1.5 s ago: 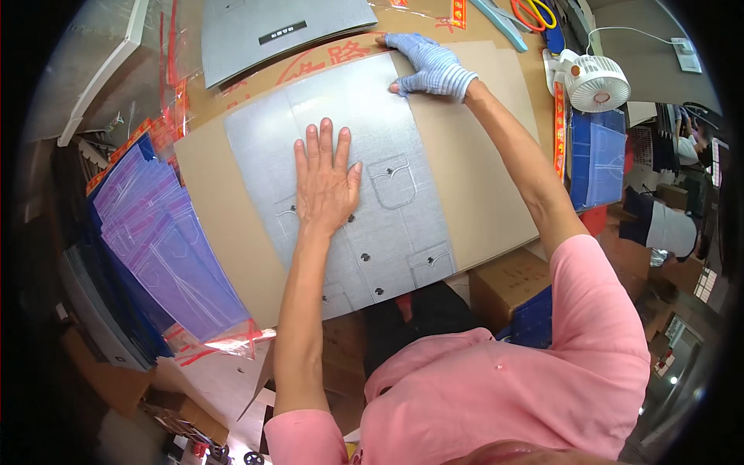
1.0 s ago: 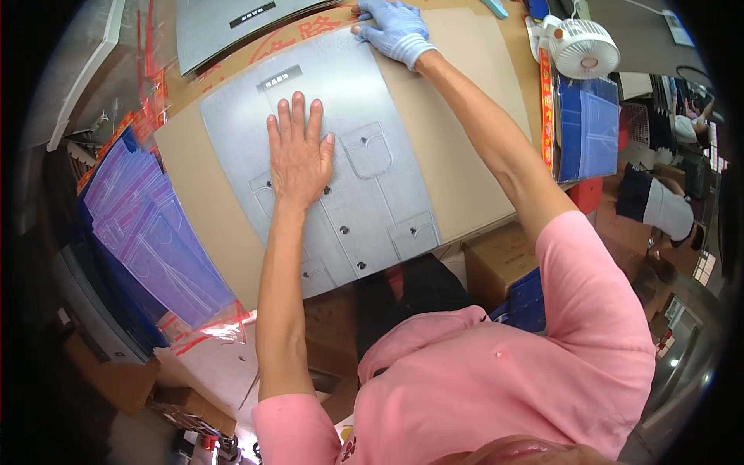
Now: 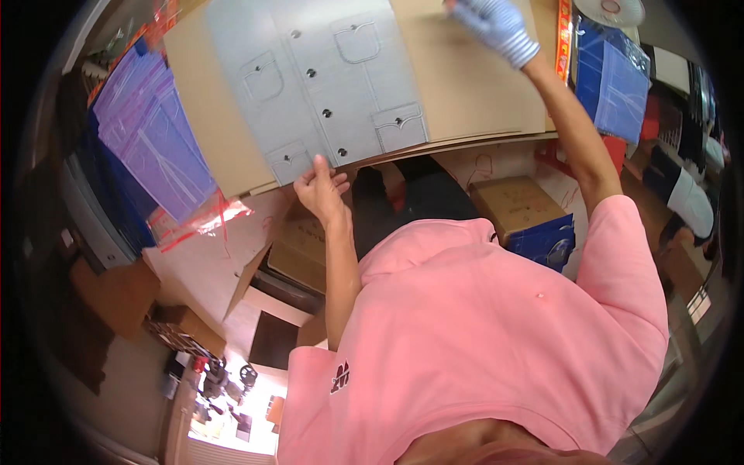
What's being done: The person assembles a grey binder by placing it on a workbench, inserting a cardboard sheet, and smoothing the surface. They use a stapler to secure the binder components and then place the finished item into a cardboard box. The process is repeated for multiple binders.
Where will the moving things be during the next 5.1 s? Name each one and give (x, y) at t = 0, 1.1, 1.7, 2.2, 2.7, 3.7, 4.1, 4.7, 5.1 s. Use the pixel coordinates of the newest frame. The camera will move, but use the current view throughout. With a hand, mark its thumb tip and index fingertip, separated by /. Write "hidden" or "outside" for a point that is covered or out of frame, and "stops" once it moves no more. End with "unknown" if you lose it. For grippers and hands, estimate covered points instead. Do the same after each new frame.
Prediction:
grey shirt-print folded cardboard sheet: (316, 79) (322, 94) (363, 73) (361, 67) (355, 67) (333, 67) (318, 55) (321, 55) (322, 66)
left hand: (317, 157)/(316, 168) (319, 186)/(323, 168) (313, 163)/(315, 149) (312, 161)/(314, 149) (395, 135)/(411, 114) (403, 125)/(419, 103) (395, 144)/(400, 125) (371, 138)/(353, 101) (374, 151)/(356, 110)
right hand: (455, 8)/outside (401, 166)/(431, 120) (460, 125)/(452, 124) (456, 127)/(454, 131) (456, 120)/(452, 128) (429, 104)/(422, 79) (420, 99)/(410, 75) (398, 73)/(393, 42) outside

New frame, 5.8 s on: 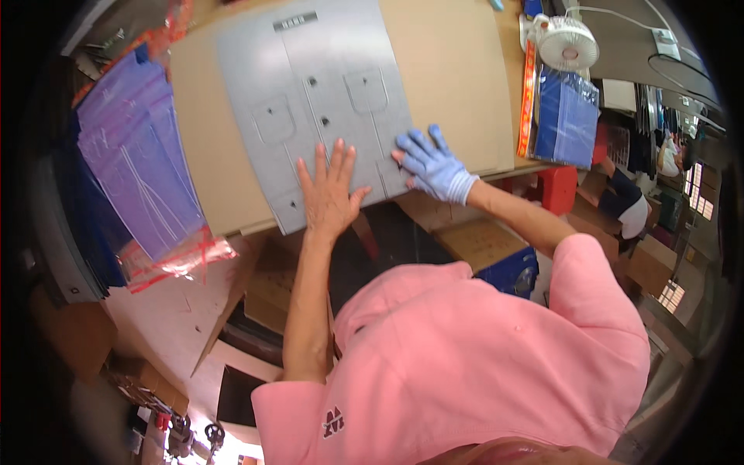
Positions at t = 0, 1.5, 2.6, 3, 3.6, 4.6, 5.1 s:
grey shirt-print folded cardboard sheet: (322, 110) (317, 116) (322, 126) (328, 124) (330, 119) (301, 158) (269, 176)
light blue plier stapler: (496, 3) outside (441, 215) (390, 225) (376, 215) (449, 123) (455, 136)
left hand: (366, 190)/(350, 149) (341, 229)/(330, 238) (338, 205)/(340, 204) (339, 198)/(344, 201) (314, 202)/(322, 206) (283, 235)/(239, 214) (157, 273)/(141, 267)
right hand: (409, 183)/(396, 152) outside (456, 235)/(419, 218) (379, 245)/(388, 217) (368, 233)/(376, 223) (438, 131)/(467, 111) (398, 112)/(390, 108)

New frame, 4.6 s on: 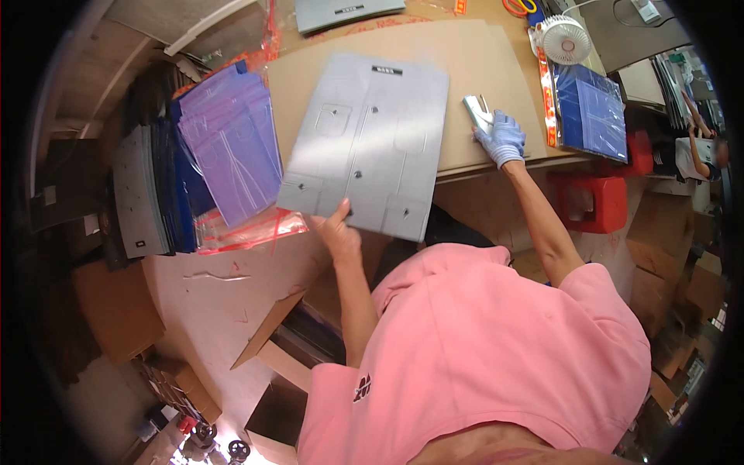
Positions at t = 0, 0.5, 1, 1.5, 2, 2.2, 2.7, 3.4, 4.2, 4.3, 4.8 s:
grey shirt-print folded cardboard sheet: (367, 142) (346, 148) (348, 127) (344, 133) (345, 133) (347, 133) (347, 132) (363, 116) (371, 119) (358, 104) outside
light blue plier stapler: (481, 117) (485, 124) (485, 124) (482, 124) (452, 189) (446, 197) (426, 181) (411, 194) (428, 207) (488, 159) (515, 59)
left hand: (350, 200)/(315, 185) (236, 219)/(221, 217) (358, 195)/(362, 197) (377, 188)/(376, 186) (381, 182)/(375, 173) (381, 180)/(376, 172) (383, 175)/(378, 169) (363, 187)/(359, 182) (358, 192)/(351, 179) (329, 188)/(320, 165) (257, 13)/(255, 10)
right hand: (477, 131)/(498, 112) (436, 104)/(431, 103) (439, 169)/(439, 169) (488, 156)/(504, 130) (482, 207)/(447, 203) (459, 227)/(437, 210) (425, 199)/(427, 207) (412, 212)/(418, 218) (433, 220)/(442, 216) (486, 181)/(493, 180) (510, 76)/(528, 69)

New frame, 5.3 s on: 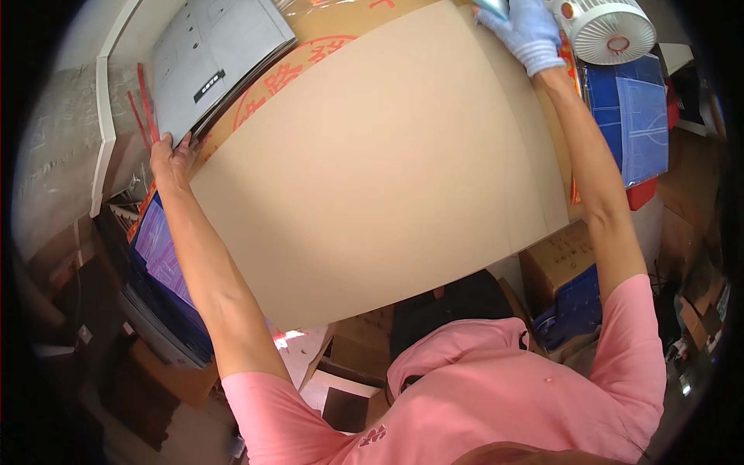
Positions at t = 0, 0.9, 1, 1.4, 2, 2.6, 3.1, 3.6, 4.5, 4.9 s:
grey shirt-print folded cardboard sheet: (215, 58) (149, 183) stops
grey shirt-print folded cardboard sheet: (372, 174) (340, 212) (338, 212) (319, 229) (362, 193) (344, 206) (351, 218) (340, 196) (341, 235) (344, 205)
light blue plier stapler: (493, 7) outside stops
left hand: (164, 131)/(166, 131) (260, 286)/(241, 287) (255, 288)/(238, 286) (223, 303)/(212, 286) (357, 192)/(302, 177) (357, 191)/(317, 172) (373, 259)/(326, 253) (359, 245)/(310, 241) (310, 292)/(287, 277) (256, 286)/(225, 276)
right hand: (483, 15)/outside (416, 197)/(411, 164) (412, 195)/(408, 162) (406, 188)/(397, 160) (399, 193)/(393, 164) (256, 192)/(236, 170) (255, 186)/(237, 164) (292, 232)/(259, 208) (240, 169)/(220, 148) (356, 327)/(330, 314)

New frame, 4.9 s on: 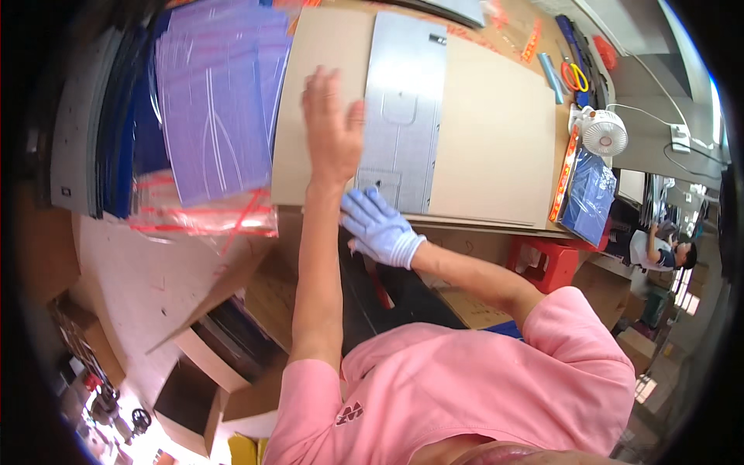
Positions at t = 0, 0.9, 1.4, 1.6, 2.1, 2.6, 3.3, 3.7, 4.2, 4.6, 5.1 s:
grey shirt-print folded cardboard sheet: (436, 122) (430, 127) (424, 130) (431, 127) (439, 128) (419, 121) stops
left hand: (363, 102)/(335, 71) (394, 106)/(383, 72) unknown
right hand: (352, 244)/(339, 212) (510, 160)/(535, 161) (533, 148)/(541, 148) (519, 154)/(536, 156) (557, 136)/(555, 119) (436, 124)/(453, 93) (450, 97)/(468, 77) (446, 97)/(464, 78) (445, 96)/(462, 77) unknown

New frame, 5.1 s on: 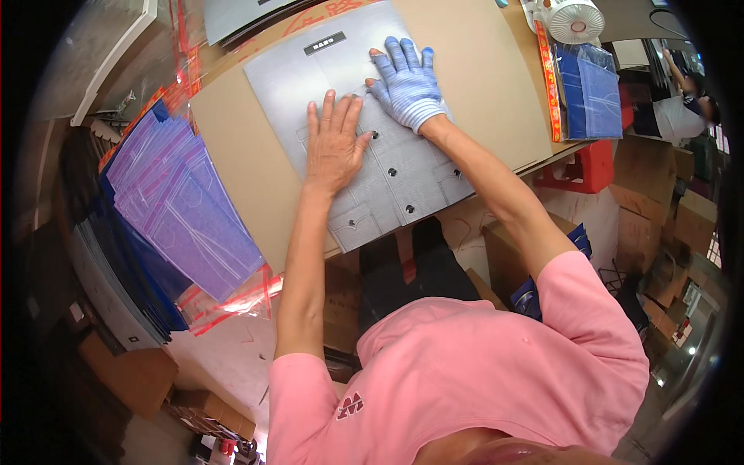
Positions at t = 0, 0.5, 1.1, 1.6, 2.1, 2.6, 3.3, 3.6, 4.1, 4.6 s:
grey shirt-print folded cardboard sheet: (360, 128) (366, 137) (371, 127) (368, 129) (367, 124) (360, 139) (364, 142) (366, 147) (382, 148) (388, 149)
light blue plier stapler: outside outside outside outside outside outside (487, 83) (470, 158) (469, 241) (460, 225)
right hand: (370, 81)/(377, 50) (355, 27)/(343, 4) (452, 229)/(430, 200) (368, 12)/outside (455, 223)/(440, 199) outside (494, 76)/(451, 91) (470, 162)/(437, 158) (455, 256)/(451, 243) (445, 239)/(451, 236)

